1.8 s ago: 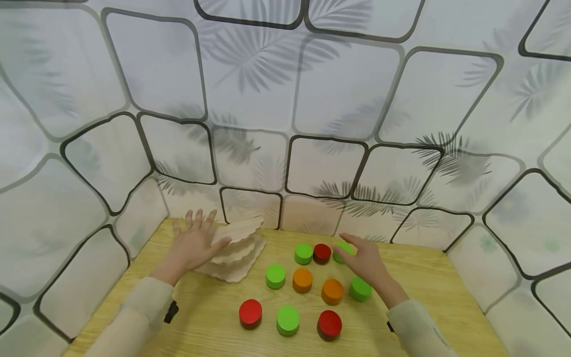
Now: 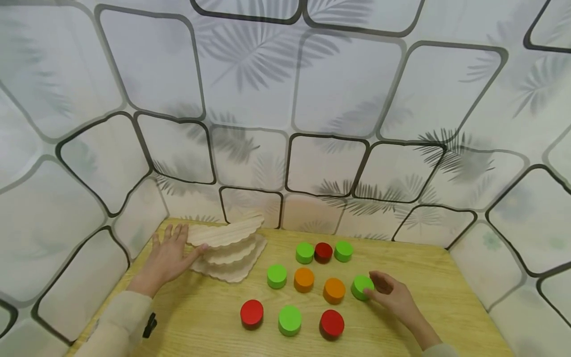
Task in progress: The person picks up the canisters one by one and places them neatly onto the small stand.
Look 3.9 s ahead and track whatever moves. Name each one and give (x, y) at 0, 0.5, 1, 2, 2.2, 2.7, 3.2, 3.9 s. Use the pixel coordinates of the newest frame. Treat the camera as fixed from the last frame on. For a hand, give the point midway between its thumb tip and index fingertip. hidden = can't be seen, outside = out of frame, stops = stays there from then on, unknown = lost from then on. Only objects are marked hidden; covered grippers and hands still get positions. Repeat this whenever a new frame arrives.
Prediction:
green round canister: (362, 288) (362, 287) (362, 285) (319, 254) (306, 248) (282, 237) (261, 228) (240, 226)
right hand: (366, 280) (363, 284) (362, 283) (317, 252) (305, 245) (279, 237) (260, 228) (238, 227)

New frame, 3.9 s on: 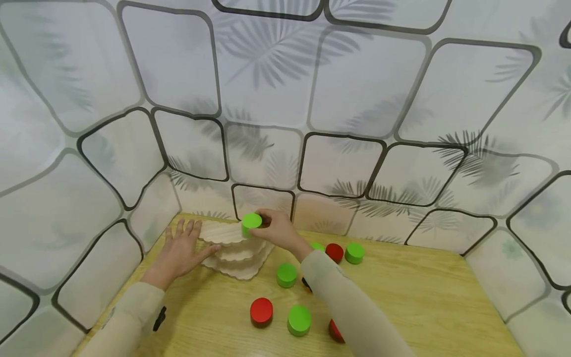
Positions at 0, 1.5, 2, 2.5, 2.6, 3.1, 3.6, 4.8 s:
green round canister: (252, 224) (218, 222) (216, 221) (212, 222) stops
right hand: (250, 225) (215, 222) (213, 221) (208, 221) (208, 222) (215, 218) (245, 223) (325, 257)

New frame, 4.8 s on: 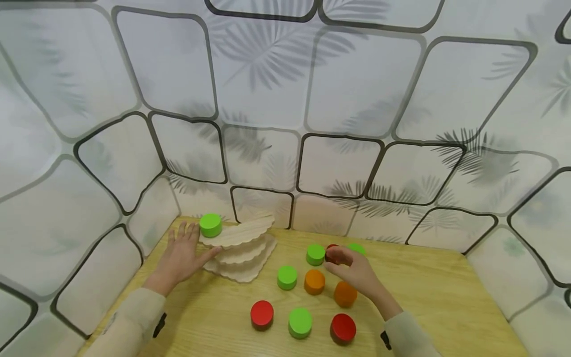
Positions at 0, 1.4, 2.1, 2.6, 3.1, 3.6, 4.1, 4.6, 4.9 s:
orange round canister: (345, 294) (345, 294) (345, 295) (345, 294) (345, 294) (345, 294) (343, 285) (324, 271) (313, 263)
right hand: (325, 258) (348, 285) (347, 288) (347, 289) (346, 290) (347, 290) (343, 278) (324, 266) (314, 258)

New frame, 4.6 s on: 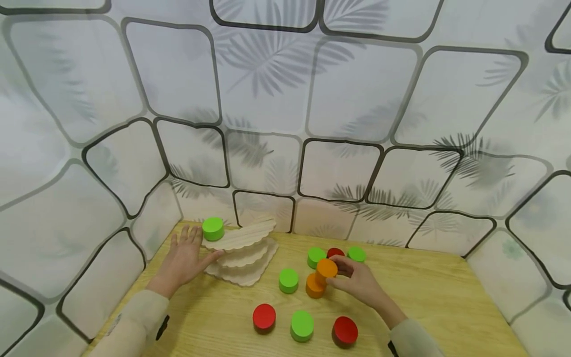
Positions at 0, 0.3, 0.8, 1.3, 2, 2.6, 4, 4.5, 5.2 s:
orange round canister: (327, 272) (316, 264) (297, 253) (280, 243) (258, 236) (245, 235) (233, 232) stops
right hand: (326, 268) (316, 260) (296, 250) (278, 242) (256, 236) (244, 233) (232, 229) (232, 229) (250, 229)

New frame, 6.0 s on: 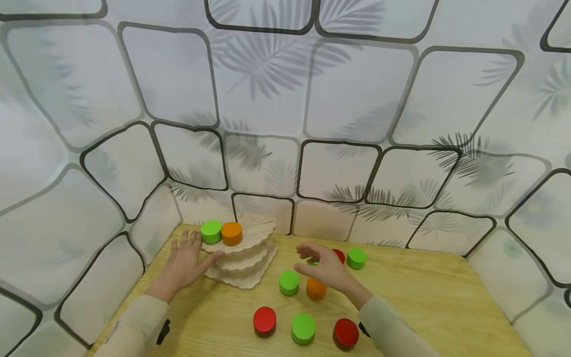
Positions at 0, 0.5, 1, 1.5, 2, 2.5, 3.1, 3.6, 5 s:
orange round canister: (316, 289) (316, 289) (316, 289) (316, 289) (317, 284) (317, 284) (317, 284) (316, 281) (285, 246)
right hand: (294, 256) (314, 269) (321, 279) (319, 282) (317, 282) (316, 283) (316, 283) (315, 280) (285, 245)

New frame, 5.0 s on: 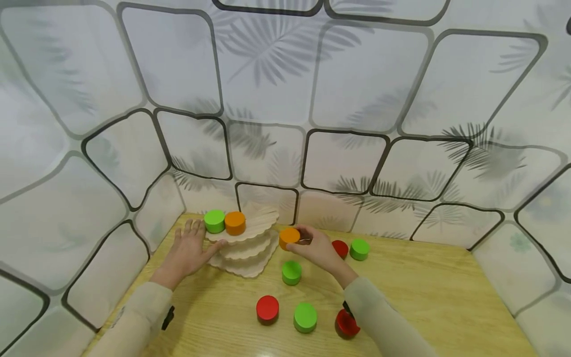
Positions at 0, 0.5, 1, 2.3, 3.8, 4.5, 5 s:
orange round canister: (289, 238) (277, 229) (268, 223) (257, 219) stops
right hand: (288, 237) (276, 228) (266, 223) (255, 218) (277, 221) (300, 250) (327, 274)

